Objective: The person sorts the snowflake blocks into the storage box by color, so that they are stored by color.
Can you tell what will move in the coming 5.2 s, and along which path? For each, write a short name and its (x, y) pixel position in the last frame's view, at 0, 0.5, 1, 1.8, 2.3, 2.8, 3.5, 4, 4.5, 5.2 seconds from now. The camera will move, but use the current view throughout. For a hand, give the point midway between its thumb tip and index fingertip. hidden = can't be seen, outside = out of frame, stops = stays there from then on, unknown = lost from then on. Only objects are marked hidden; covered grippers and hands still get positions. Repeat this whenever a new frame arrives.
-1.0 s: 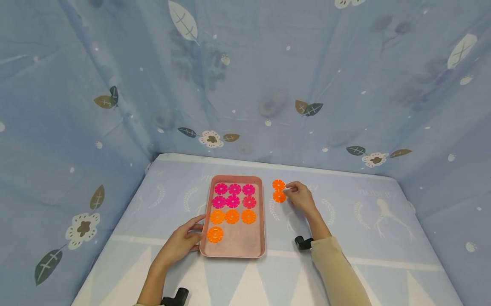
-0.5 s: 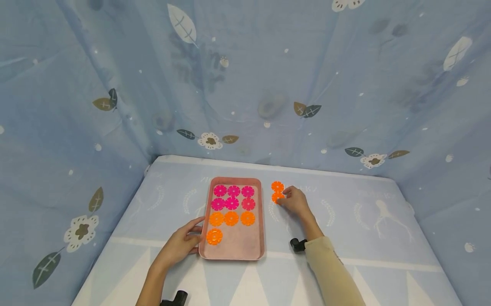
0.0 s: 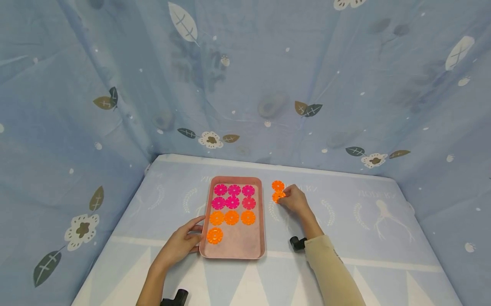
orange snowflake block: (278, 196) (279, 197) (279, 196) (251, 195) (233, 204) (229, 224) (231, 234) stops
right hand: (280, 198) (282, 194) (283, 192) (254, 190) (235, 198) (228, 218) (231, 225) (248, 208) (269, 189) (279, 183)

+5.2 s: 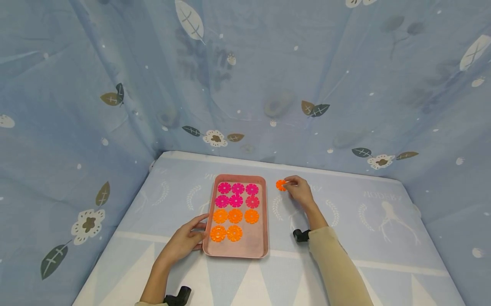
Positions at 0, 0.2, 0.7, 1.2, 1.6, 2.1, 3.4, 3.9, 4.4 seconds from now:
orange snowflake block: (282, 185) (282, 185) (282, 184) (283, 185) (285, 186) (278, 184) (247, 221) (250, 234) (252, 235)
right hand: (283, 183) (283, 183) (282, 184) (286, 183) (288, 181) (281, 179) (247, 214) (246, 226) (247, 226)

